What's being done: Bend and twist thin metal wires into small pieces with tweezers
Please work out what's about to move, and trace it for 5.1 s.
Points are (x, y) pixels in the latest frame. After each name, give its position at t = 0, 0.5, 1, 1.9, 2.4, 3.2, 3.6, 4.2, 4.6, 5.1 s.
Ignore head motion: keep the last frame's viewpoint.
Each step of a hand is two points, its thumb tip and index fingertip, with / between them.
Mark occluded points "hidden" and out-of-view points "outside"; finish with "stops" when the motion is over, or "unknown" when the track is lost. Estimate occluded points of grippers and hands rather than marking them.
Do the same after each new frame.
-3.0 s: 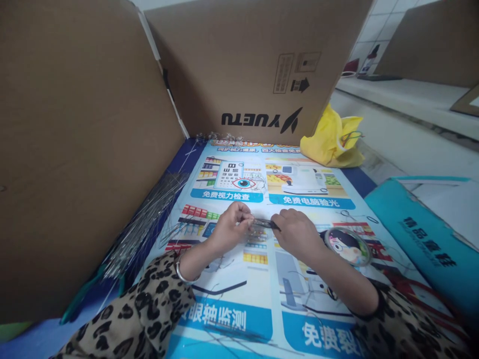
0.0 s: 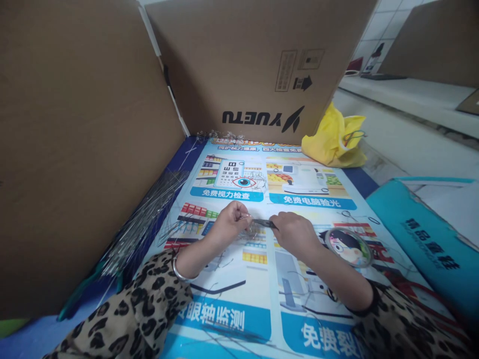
right hand: (275, 226)/(275, 227) (272, 225)/(268, 220) (274, 225)/(268, 219) (279, 221)/(273, 219) (280, 222)/(279, 224) (271, 226)/(277, 229) (272, 227)/(276, 228) (278, 223)/(280, 225) (274, 227)/(276, 228) (270, 228)/(274, 230)

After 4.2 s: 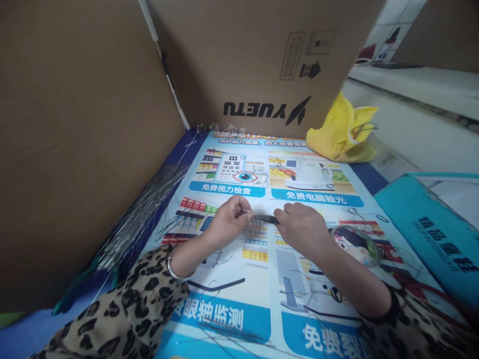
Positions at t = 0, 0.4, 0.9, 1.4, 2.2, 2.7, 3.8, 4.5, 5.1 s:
small pliers with yellow handles: (271, 219) (269, 220) (269, 222) (270, 222) (273, 219) (270, 220) (269, 220) (274, 215) (282, 213)
left hand: (253, 214)/(249, 212) (251, 212)/(247, 210) (248, 213)/(245, 209) (249, 212)/(246, 210) (249, 212)/(247, 210) (250, 216)/(249, 211) (251, 217)/(254, 210) (241, 214)/(252, 192) (240, 207)/(238, 193)
right hand: (280, 220)/(281, 221) (275, 223)/(278, 224) (271, 225)/(275, 227) (271, 224)/(276, 228) (272, 221)/(276, 226) (272, 223)/(274, 225) (261, 223)/(262, 224) (262, 223)/(260, 218) (268, 220)/(266, 217)

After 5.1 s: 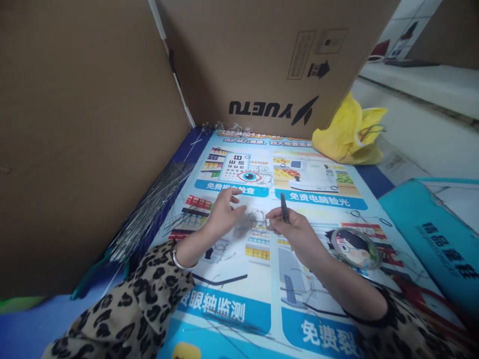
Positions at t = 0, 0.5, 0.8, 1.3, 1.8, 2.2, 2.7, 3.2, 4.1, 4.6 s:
small pliers with yellow handles: (285, 213) (297, 212) (297, 210) (300, 209) (295, 211) (294, 212) (291, 216) (283, 219) (283, 216) (282, 215)
left hand: (244, 207)/(242, 193) (248, 216)/(249, 210) (249, 217)/(258, 212) (253, 226)/(257, 222) (252, 211)/(252, 214) (253, 218)/(248, 213) (254, 216)/(250, 213) (244, 221)/(250, 205) (249, 214)/(253, 207) (250, 211)/(251, 210)
right hand: (272, 220)/(269, 217) (280, 217)/(279, 213) (281, 218)/(282, 215) (281, 217)/(280, 214) (278, 218)/(276, 216) (277, 220)/(274, 219) (278, 220)/(272, 218) (274, 224)/(270, 221) (274, 220)/(269, 215) (274, 220)/(269, 215)

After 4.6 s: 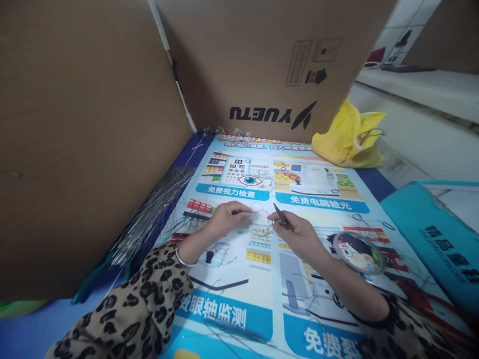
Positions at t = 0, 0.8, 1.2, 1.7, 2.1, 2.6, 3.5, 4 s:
right hand: (275, 224)/(270, 219) (274, 224)/(269, 220) (275, 224)/(269, 220) (274, 227)/(268, 223) (274, 227)/(269, 225) (274, 228)/(268, 225) (275, 228)/(270, 227) (275, 228)/(273, 232)

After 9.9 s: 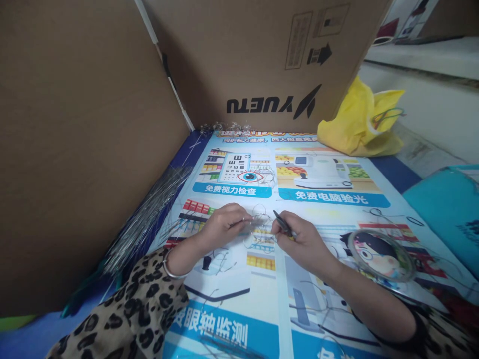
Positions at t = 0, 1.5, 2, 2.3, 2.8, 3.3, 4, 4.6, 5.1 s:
small pliers with yellow handles: (284, 226) (289, 225) (287, 226) (289, 225) (294, 223) (293, 223) (292, 225) (293, 225) (287, 232)
right hand: (282, 236)/(275, 234) (281, 234)/(278, 233) (280, 233)/(276, 234) (280, 233)/(277, 233) (277, 232)/(276, 232) (276, 232)/(275, 232) (277, 237)/(276, 237) (276, 237)/(275, 238) (274, 242)/(269, 240)

